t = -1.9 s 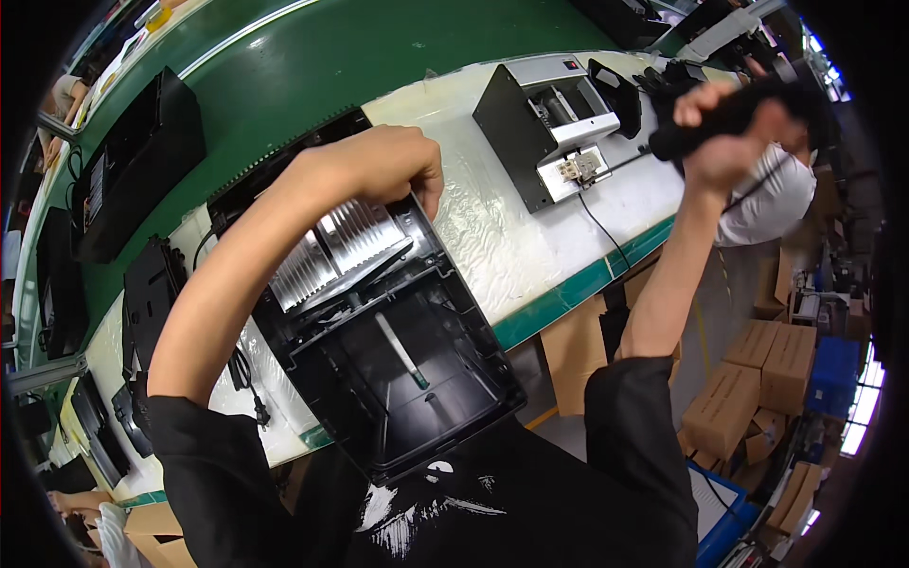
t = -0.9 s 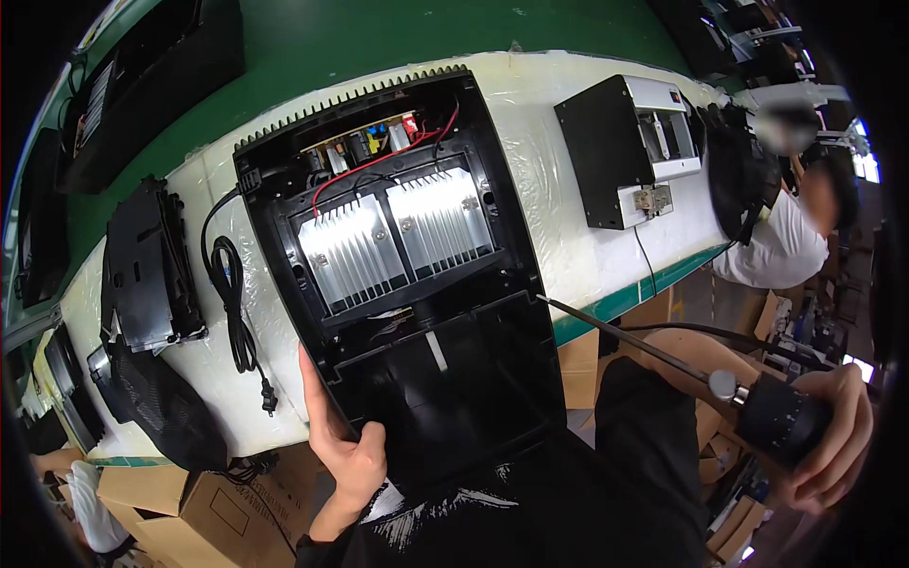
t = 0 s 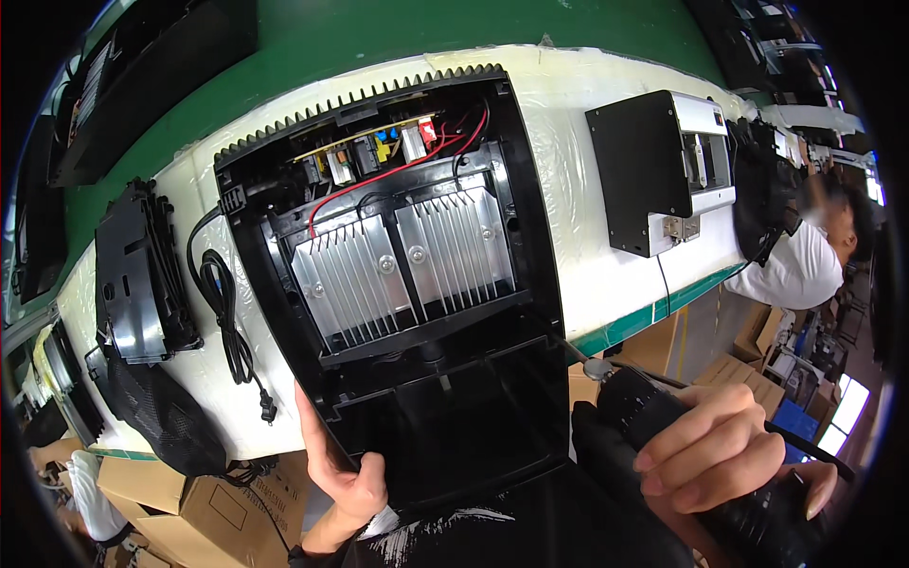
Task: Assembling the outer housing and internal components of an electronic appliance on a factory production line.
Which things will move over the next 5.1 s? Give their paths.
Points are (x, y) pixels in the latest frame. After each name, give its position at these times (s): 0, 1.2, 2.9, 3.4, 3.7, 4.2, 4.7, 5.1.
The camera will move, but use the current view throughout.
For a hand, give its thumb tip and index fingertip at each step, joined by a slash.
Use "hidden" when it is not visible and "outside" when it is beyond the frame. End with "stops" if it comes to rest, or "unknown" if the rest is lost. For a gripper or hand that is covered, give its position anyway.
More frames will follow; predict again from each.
black appliance housing with attached power cord: (415, 298) (419, 305) (448, 323) (450, 318) (449, 312) stops
black electric screwdriver: (696, 461) (779, 479) hidden outside outside outside outside outside
left hand: (362, 461)/(296, 385) (363, 447)/(296, 370) (375, 432)/(330, 349) (374, 435)/(325, 352) (377, 434)/(328, 354) (380, 433)/(328, 353) (384, 431)/(327, 356) unknown

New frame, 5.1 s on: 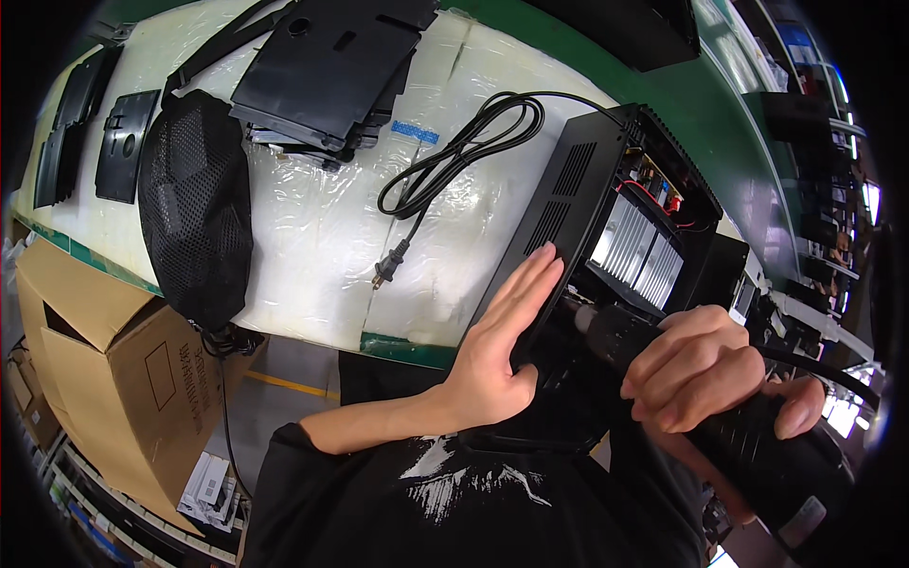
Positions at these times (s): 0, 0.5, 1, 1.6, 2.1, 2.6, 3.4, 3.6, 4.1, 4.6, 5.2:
black appliance housing with attached power cord: (605, 287) (608, 291) (605, 295) (624, 247) (627, 253) (625, 248) (620, 248) (622, 250) (626, 258) (636, 255) (631, 250)
black electric screwdriver: (710, 405) (743, 441) (767, 465) (758, 432) (788, 370) (712, 523) (726, 464) (727, 460) (711, 468) (722, 494) (754, 435)
right hand: (777, 477)/(737, 390) (769, 555)/(845, 440) (757, 529)/(797, 483) (762, 477)/(783, 423) (815, 380)/(808, 351) (731, 562)/(760, 523) (731, 514)/(754, 456) (742, 484)/(732, 456) (699, 534)/(750, 468) (735, 546)/(761, 494) (760, 479)/(780, 435)

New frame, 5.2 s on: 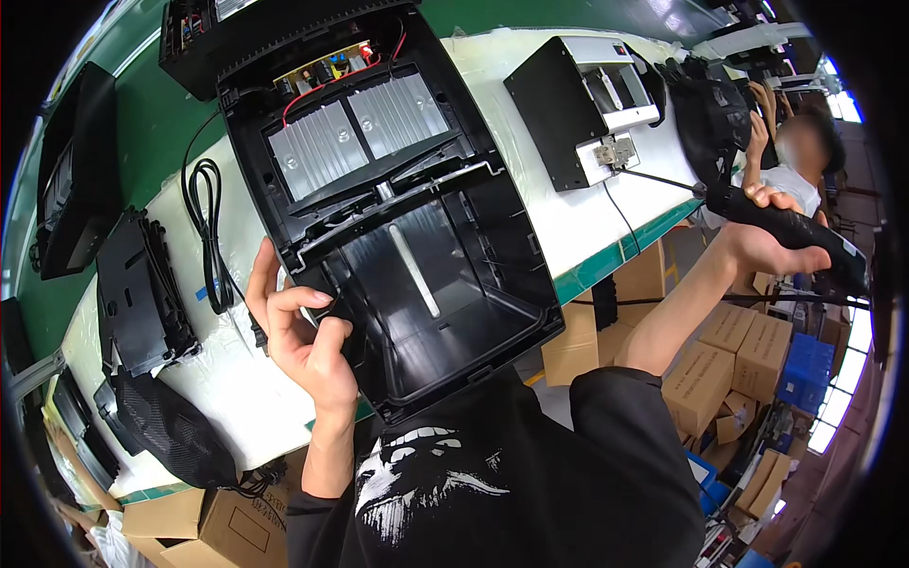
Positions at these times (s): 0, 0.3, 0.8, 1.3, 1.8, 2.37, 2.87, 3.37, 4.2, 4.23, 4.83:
black appliance housing with attached power cord: (391, 206) (384, 206) (408, 207) (421, 203) (424, 196) (424, 198) (427, 195) (427, 188) (405, 204) (402, 203) (389, 211)
black electric screwdriver: (778, 224) (757, 116) (793, 147) (766, 473) (685, 509) (499, 548) (444, 545) (423, 536) (726, 222) (711, 209) (629, 191)
left hand: (333, 319)/(324, 302) (331, 318)/(319, 301) (339, 313)/(333, 295) (339, 304)/(338, 289) (345, 301)/(344, 285) (344, 302)/(343, 287) (347, 302)/(343, 285) (348, 304)/(335, 298) (336, 316)/(316, 296) (332, 315)/(313, 293) (255, 263)/(221, 216)
right hand: (823, 278)/(811, 197) (813, 116)/(766, 72) (851, 151)/(804, 93) unknown

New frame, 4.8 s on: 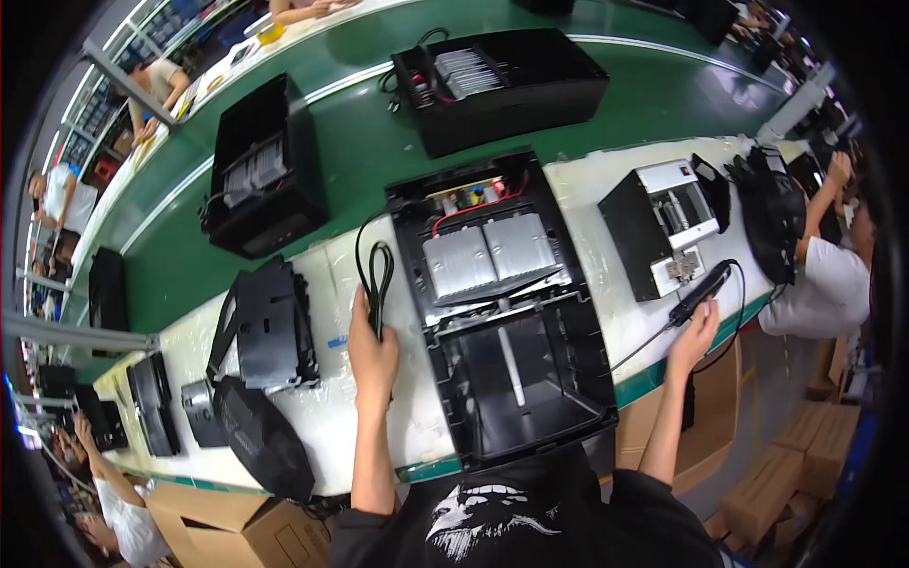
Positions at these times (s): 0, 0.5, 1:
black appliance housing with attached power cord: (500, 310) (511, 299) (470, 282)
left hand: (384, 331)/(362, 287) (468, 358)/(428, 309) (448, 359)/(472, 347)
right hand: (702, 309)/(707, 299) (644, 394)/(625, 346) (505, 503)/(504, 450)

